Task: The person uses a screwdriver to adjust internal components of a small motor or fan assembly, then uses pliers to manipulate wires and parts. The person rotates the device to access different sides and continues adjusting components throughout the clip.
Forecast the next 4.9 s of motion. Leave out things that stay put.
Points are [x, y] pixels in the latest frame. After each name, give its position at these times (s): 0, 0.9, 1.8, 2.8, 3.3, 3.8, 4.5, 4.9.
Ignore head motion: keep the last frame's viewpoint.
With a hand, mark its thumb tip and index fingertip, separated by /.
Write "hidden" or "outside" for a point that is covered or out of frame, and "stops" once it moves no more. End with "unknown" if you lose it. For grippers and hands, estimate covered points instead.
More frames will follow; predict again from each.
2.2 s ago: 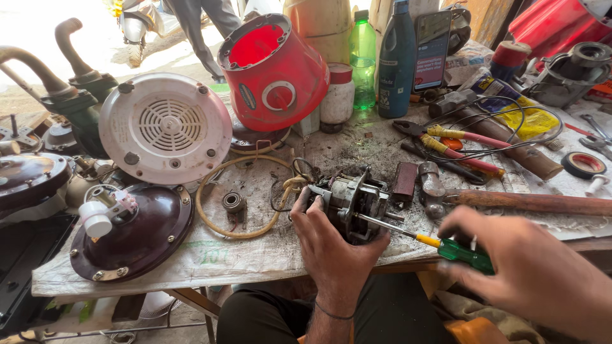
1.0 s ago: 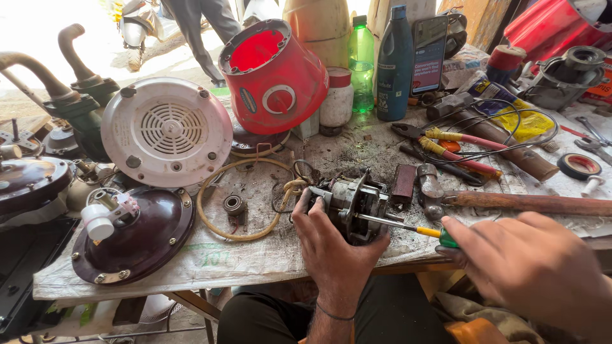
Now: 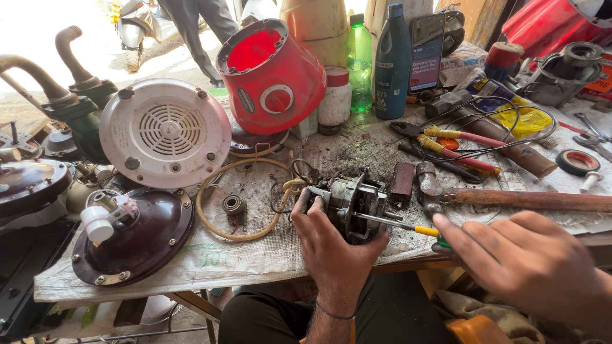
green and yellow handled screwdriver: [432, 232] [428, 237] [426, 239] [425, 237] [425, 240] [427, 240] [427, 234] [411, 231]
left hand: [384, 228]/[321, 199] [383, 227]/[320, 199] [384, 227]/[320, 199] [385, 227]/[321, 198] [387, 228]/[321, 199] [384, 226]/[321, 199] [385, 225]/[321, 197] [377, 253]/[321, 175]
right hand: [462, 256]/[442, 223] [443, 257]/[445, 219] [433, 254]/[445, 237] [442, 245]/[444, 231] [437, 245]/[439, 239] [433, 241]/[424, 224] [440, 239]/[427, 227] [447, 263]/[415, 221]

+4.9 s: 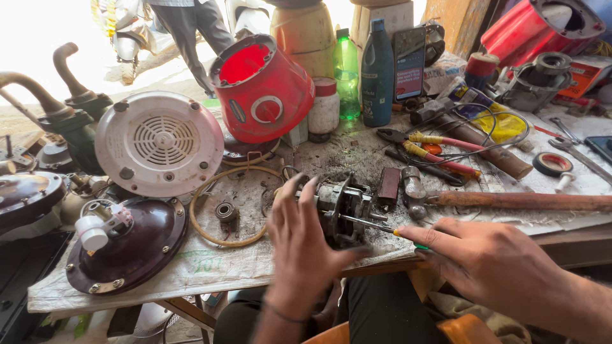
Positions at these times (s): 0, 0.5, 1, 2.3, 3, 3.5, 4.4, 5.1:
small metal electric motor with wires: [339, 207] [346, 211] [349, 211] [345, 210] [329, 214] [326, 223] [321, 197] [349, 197]
green and yellow handled screwdriver: [400, 233] [412, 238] [414, 242] [444, 226] [455, 192] [459, 198] [491, 201] [429, 204]
left hand: [368, 256]/[311, 181] [338, 253]/[343, 176] [341, 252]/[342, 189] [325, 239]/[338, 151] [305, 252]/[337, 174] [306, 269]/[335, 181] [318, 243]/[300, 154] [371, 222]/[341, 157]
right hand: [435, 263]/[403, 223] [454, 266]/[411, 244] [430, 268]/[418, 238] [451, 244]/[437, 214] [457, 219]/[460, 197] [463, 231]/[461, 198] [494, 239]/[492, 196] [443, 223]/[446, 189]

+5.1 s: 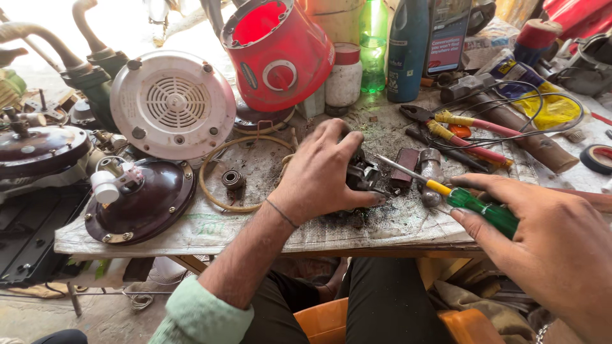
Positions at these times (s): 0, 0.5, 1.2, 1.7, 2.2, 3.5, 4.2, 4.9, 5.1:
small metal electric motor with wires: [359, 176] [341, 176] [329, 195] [347, 184] [345, 185] [347, 186] stops
green and yellow handled screwdriver: [445, 191] [419, 191] [443, 191] [425, 196] [402, 218] [397, 219] [392, 226] stops
left hand: [379, 205]/[356, 133] [374, 203]/[330, 143] [312, 235]/[327, 152] [343, 217]/[336, 156] [357, 212]/[334, 160] [335, 208]/[329, 161] [370, 208]/[344, 154] [367, 213]/[336, 156] [364, 210]/[338, 156]
right hand: [457, 213]/[467, 178] [439, 215]/[443, 178] [457, 210]/[460, 176] [448, 218]/[445, 178] [430, 243]/[424, 202] [422, 242]/[419, 206] [431, 255]/[392, 223] [418, 262]/[386, 222] [431, 266]/[388, 226]

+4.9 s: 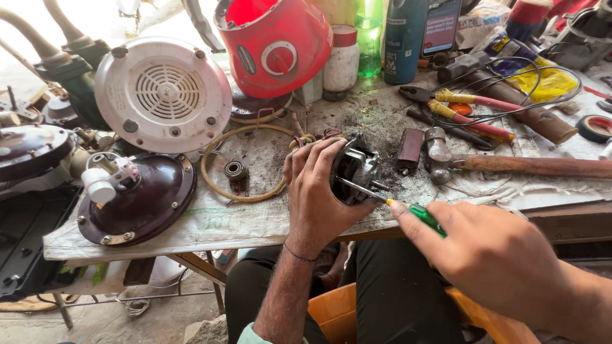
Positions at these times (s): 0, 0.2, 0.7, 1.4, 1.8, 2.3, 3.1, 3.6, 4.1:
small metal electric motor with wires: [355, 172] [357, 171] [357, 169] [352, 174] [351, 171] [355, 171] [348, 172] [336, 166] [351, 159]
green and yellow handled screwdriver: [402, 206] [401, 207] [412, 204] [351, 121] stops
left hand: [374, 197]/[341, 140] [371, 195]/[343, 140] [380, 198]/[341, 134] [358, 204]/[338, 143] [357, 204]/[338, 142] [354, 205]/[335, 143] [365, 206]/[324, 139] [346, 206]/[321, 191] [329, 175]/[329, 172]
right hand: [431, 240]/[397, 203] [442, 244]/[397, 208] [426, 224]/[412, 201] [366, 209]/[372, 147] [361, 205]/[369, 144] [355, 203]/[375, 144] [485, 162]/[492, 138] [344, 204]/[344, 126] [339, 194]/[369, 136]

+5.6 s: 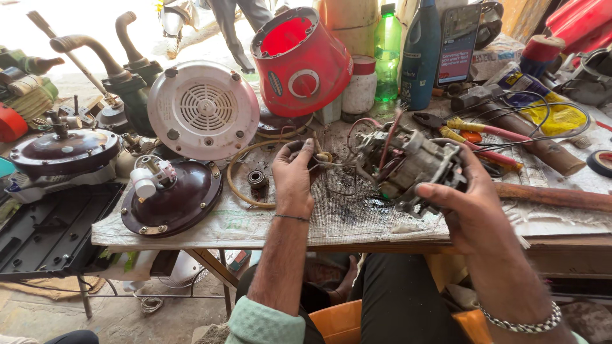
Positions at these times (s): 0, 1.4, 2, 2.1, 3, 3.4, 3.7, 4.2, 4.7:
small metal electric motor with wires: [409, 164] [392, 188] [398, 189] [398, 190] [397, 176] [332, 169] [332, 175] [345, 189] [371, 182]
pliers with red and yellow handles: [462, 134] [462, 134] [462, 134] [462, 134] [462, 134] [462, 134] [462, 134] [456, 126] [435, 134]
left hand: [308, 141]/[306, 143] [305, 129]/[305, 135] [234, 98]/[245, 112] [235, 93]/[242, 109] [367, 188]/[383, 177] [294, 164]/[333, 153] [298, 166]/[331, 157] [316, 177]/[339, 176] [335, 160]/[361, 164]
right hand: [422, 188]/[434, 140] [375, 224]/[407, 155] [388, 229]/[413, 155] [390, 230]/[412, 156] [375, 211]/[425, 145] [432, 159]/[438, 126] [516, 123]/[517, 111] [476, 147]/[482, 111] [451, 129]/[470, 117]

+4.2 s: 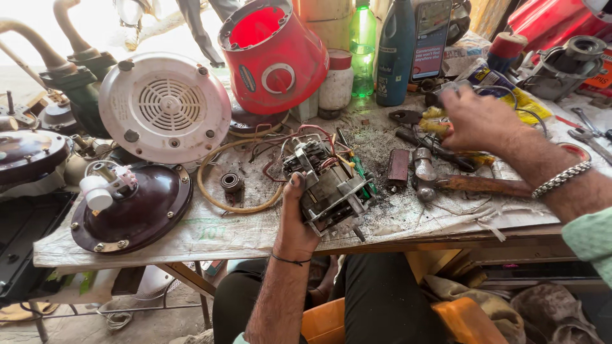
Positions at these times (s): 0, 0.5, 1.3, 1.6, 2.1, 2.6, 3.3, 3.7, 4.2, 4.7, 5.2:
small metal electric motor with wires: [325, 188] [350, 180] [359, 179] [346, 175] [334, 167] [332, 177] [328, 182] [324, 182] stops
pliers with red and yellow handles: [432, 121] [417, 131] [504, 70] [466, 81] [441, 137] stops
left hand: [294, 177]/[318, 175] [314, 159]/[340, 162] [326, 157]/[347, 156] [315, 161]/[330, 151] [309, 170]/[323, 152] [312, 188]/[331, 173] [307, 193]/[326, 176] [305, 189]/[332, 182] [301, 192]/[328, 181] [301, 191]/[327, 180] [301, 190]/[324, 174]
right hand: [448, 142]/[453, 106] [427, 124]/[445, 113] [422, 128]/[426, 103] [439, 103]/[459, 82] [391, 179]/[392, 143] [349, 203]/[367, 157] [347, 215]/[391, 142] [419, 138]/[425, 101] [342, 222]/[384, 143] [349, 207]/[381, 146] [353, 198]/[381, 147]

